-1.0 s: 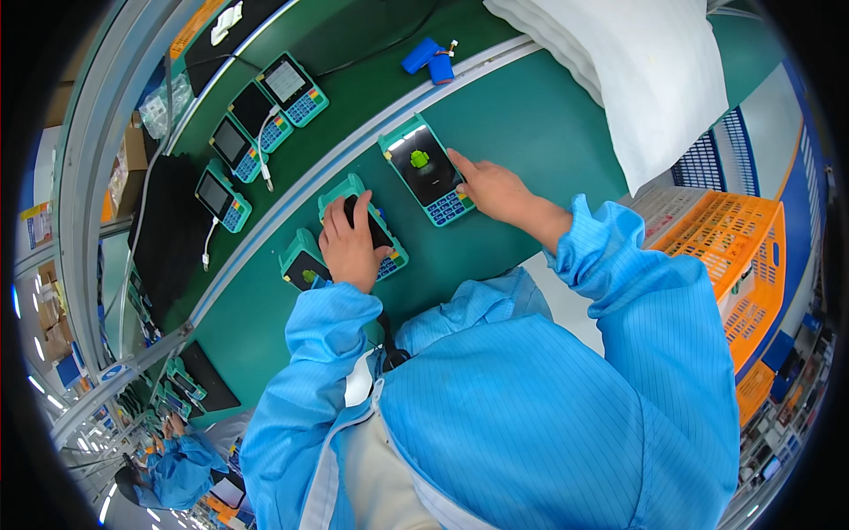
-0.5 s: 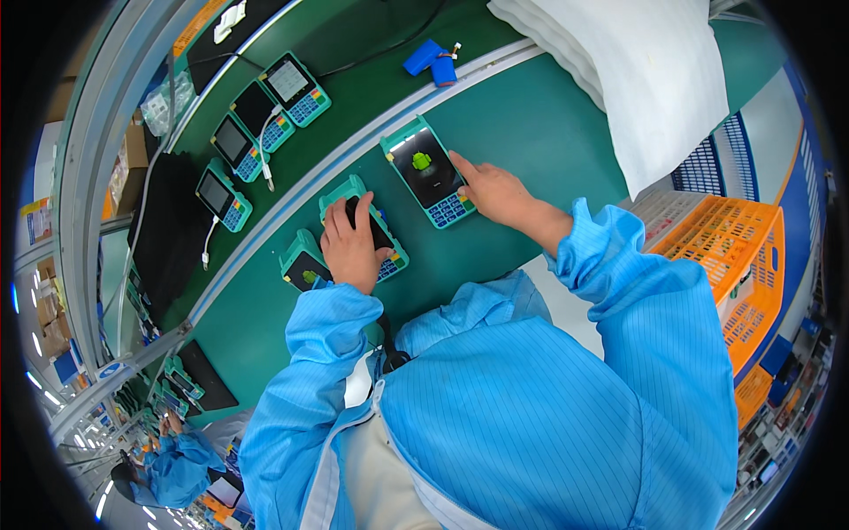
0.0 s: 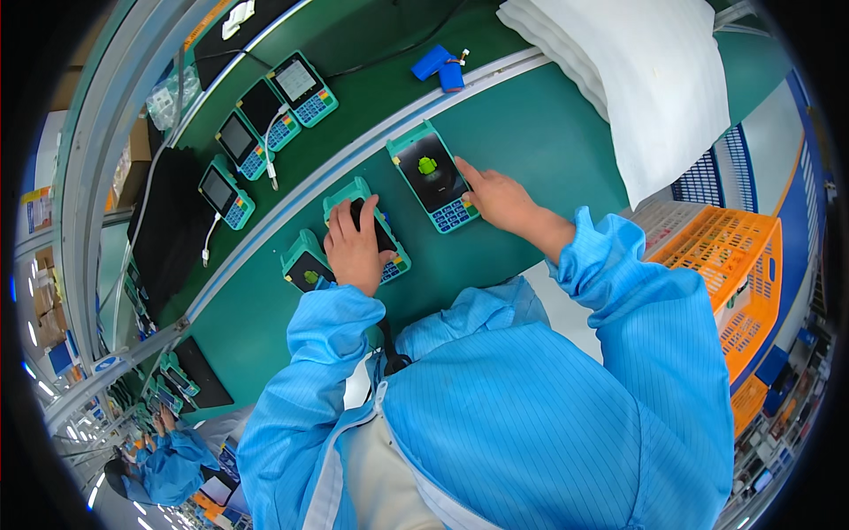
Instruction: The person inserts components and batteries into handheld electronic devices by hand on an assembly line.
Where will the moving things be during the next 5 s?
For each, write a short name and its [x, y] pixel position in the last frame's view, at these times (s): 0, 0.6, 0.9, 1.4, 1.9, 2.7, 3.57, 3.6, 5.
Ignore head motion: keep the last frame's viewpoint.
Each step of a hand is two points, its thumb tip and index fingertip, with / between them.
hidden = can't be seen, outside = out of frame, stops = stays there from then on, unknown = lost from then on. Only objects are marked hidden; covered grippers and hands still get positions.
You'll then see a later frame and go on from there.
right hand: [467, 199]/[458, 159] [468, 198]/[461, 159] [467, 199]/[458, 159] [467, 198]/[459, 159] [454, 216]/[465, 163] [411, 253]/[409, 222] [404, 250]/[406, 219] [404, 249]/[406, 219] [408, 244]/[417, 228]

